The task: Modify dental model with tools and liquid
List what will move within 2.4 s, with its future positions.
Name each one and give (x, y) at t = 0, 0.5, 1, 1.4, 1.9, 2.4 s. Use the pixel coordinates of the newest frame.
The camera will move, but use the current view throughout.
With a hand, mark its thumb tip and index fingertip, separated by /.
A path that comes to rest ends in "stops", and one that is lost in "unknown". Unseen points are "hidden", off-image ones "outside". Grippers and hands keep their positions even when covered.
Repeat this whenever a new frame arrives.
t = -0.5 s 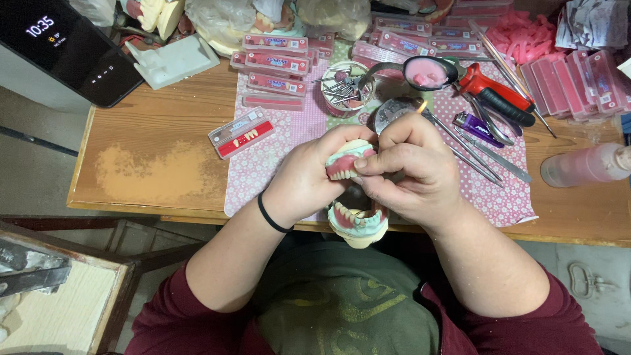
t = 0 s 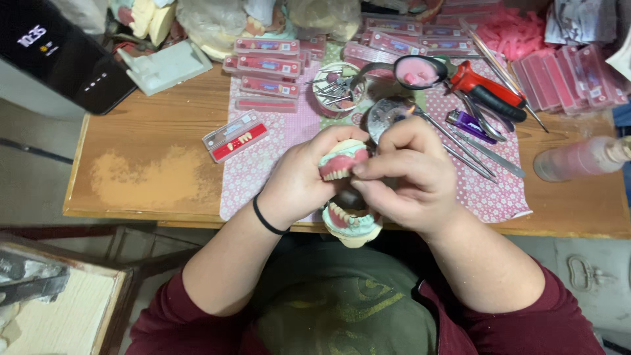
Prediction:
hinged dental model with pink wax dentures: (349, 193) (352, 187) (358, 180) stops
thin metal wax spatula: (460, 147) (460, 147) (464, 139) (519, 120) (496, 91) (489, 93)
small artificial tooth: (351, 173) (428, 169) stops
left hand: (353, 178)/(367, 132) (353, 170)/(358, 127) (346, 174)/(356, 127) (347, 172)/(354, 130) stops
right hand: (354, 172)/(358, 168) (432, 174)/(430, 163) (475, 174)/(472, 166) (506, 160)/(487, 132) (502, 89)/(485, 83) (496, 95)/(480, 86)

